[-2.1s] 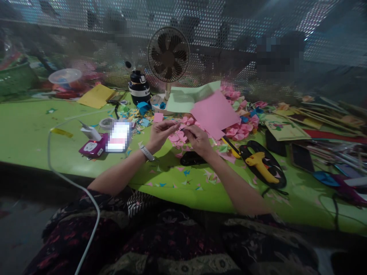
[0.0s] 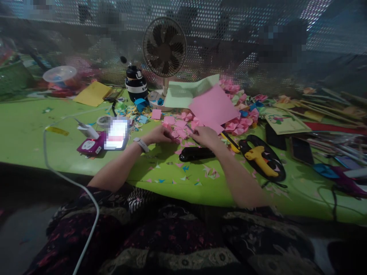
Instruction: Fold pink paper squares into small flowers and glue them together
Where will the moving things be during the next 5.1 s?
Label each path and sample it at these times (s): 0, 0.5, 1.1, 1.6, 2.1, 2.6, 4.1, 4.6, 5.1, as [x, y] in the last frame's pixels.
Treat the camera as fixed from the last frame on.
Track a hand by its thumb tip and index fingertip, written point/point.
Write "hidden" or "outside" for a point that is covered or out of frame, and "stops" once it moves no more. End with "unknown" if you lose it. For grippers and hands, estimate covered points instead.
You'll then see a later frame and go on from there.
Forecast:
small pink paper flower: hidden hidden hidden hidden [164, 123] [166, 127] [179, 126] [181, 128] [180, 123]
left hand: [174, 143]/[173, 142] [177, 138]/[176, 136] [177, 140]/[176, 139] [177, 140]/[176, 137] [163, 126]/[164, 123] [164, 130]/[164, 127] [175, 129]/[174, 128] [183, 135]/[179, 129] [179, 125]/[173, 126]
right hand: [190, 134]/[193, 136] [183, 139]/[178, 136] [183, 140]/[180, 141] [182, 140]/[181, 142] [183, 141]/[183, 142] [186, 137]/[185, 139] [183, 129]/[179, 127] [185, 127]/[185, 130] [184, 124]/[185, 125]

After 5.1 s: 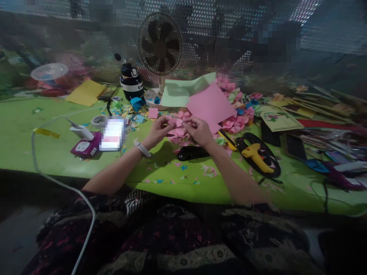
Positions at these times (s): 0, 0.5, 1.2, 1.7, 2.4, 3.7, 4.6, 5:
yellow glue gun: [254, 153] [254, 153] [254, 153] [252, 153] [223, 129] [191, 127] stops
small pink paper flower: [178, 122] [167, 117] [171, 119] [171, 121] [172, 119] stops
left hand: [176, 124]/[170, 125] [167, 118]/[161, 119] [170, 120]/[167, 120] [172, 123]/[168, 123] [175, 123]/[169, 121] [177, 122]/[169, 123] stops
right hand: [181, 123]/[183, 124] [220, 122]/[221, 123] [261, 150]/[261, 150] [250, 160]/[255, 154] [209, 134]/[215, 135] [183, 133]/[184, 131] [184, 133]/[188, 136] [184, 133]/[189, 137]

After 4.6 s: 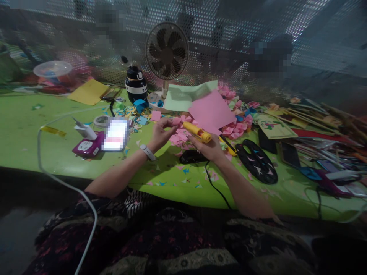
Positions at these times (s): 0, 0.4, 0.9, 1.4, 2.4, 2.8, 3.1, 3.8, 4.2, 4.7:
yellow glue gun: [197, 132] [197, 132] [198, 132] [239, 142] [255, 160] stops
small pink paper flower: [178, 122] [179, 122] [179, 122] [177, 122] [169, 120] [170, 119] [174, 123] [180, 130] [182, 131] [183, 132]
left hand: [182, 126]/[174, 128] [182, 127]/[174, 128] [182, 127]/[175, 128] [179, 125]/[173, 127] [172, 121]/[167, 125] [172, 120]/[168, 123] [173, 122]/[171, 127] [179, 136]/[177, 132] [182, 138]/[178, 131] [183, 140]/[179, 133]
right hand: [188, 137]/[191, 140] [188, 136]/[192, 141] [188, 137]/[192, 140] [228, 146]/[236, 147] [198, 141]/[197, 143] [185, 146]/[186, 147] [185, 146]/[186, 146] [183, 142]/[185, 142] [185, 140]/[187, 140] [185, 141]/[184, 140]

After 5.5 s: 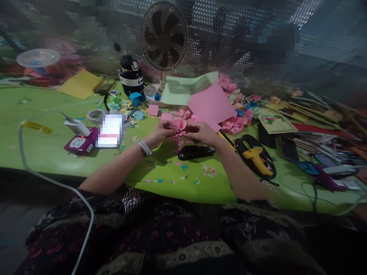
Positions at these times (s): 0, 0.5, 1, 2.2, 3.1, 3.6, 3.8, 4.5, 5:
left hand: [181, 132]/[176, 128] [182, 133]/[177, 127] [179, 125]/[175, 125] [185, 128]/[180, 132] [183, 130]/[178, 133] stops
right hand: [183, 136]/[182, 133] [183, 135]/[183, 133] [184, 131]/[188, 132] [184, 130]/[184, 131] [183, 129]/[184, 131] [185, 129]/[184, 132] [184, 129]/[184, 132] [184, 129]/[188, 125] [185, 127]/[188, 124]

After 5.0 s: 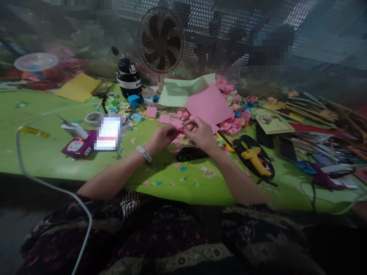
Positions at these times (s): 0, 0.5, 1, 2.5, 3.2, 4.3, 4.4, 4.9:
small pink paper flower: [181, 128] [181, 121] [183, 120] hidden hidden hidden hidden hidden
left hand: [182, 132]/[176, 137] [177, 128]/[175, 128] [177, 131]/[180, 124] [166, 124]/[169, 122] [162, 123]/[167, 120] [151, 113]/[155, 109] [152, 113]/[156, 110] [156, 116]/[159, 114]
right hand: [183, 129]/[186, 126] [189, 124]/[189, 122] [187, 126]/[185, 128] unknown

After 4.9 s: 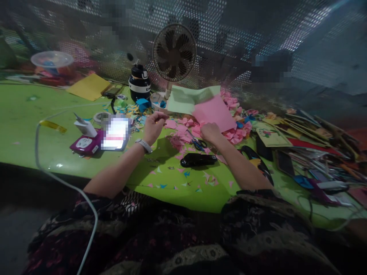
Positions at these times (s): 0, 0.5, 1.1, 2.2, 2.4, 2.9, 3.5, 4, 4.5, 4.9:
pink paper square: [181, 129] [181, 129] [181, 128] [187, 130] [186, 130] [186, 130] [185, 130] [186, 131] [193, 127] [189, 132]
left hand: [164, 120]/[167, 119] [175, 132]/[177, 129] [187, 133]/[188, 125] [185, 129]/[182, 131] [185, 129]/[181, 131] [186, 129]/[181, 131] [187, 129]/[181, 131] [185, 136]/[182, 134] [182, 130]/[181, 124] [184, 137]/[181, 129]
right hand: [201, 133]/[202, 133] [196, 125]/[198, 130] [189, 126]/[192, 126] [191, 129]/[197, 137] [191, 130]/[197, 137] [191, 129]/[196, 137] [187, 133]/[189, 137] [185, 136]/[190, 140] [193, 132]/[196, 135] [187, 137]/[188, 136]

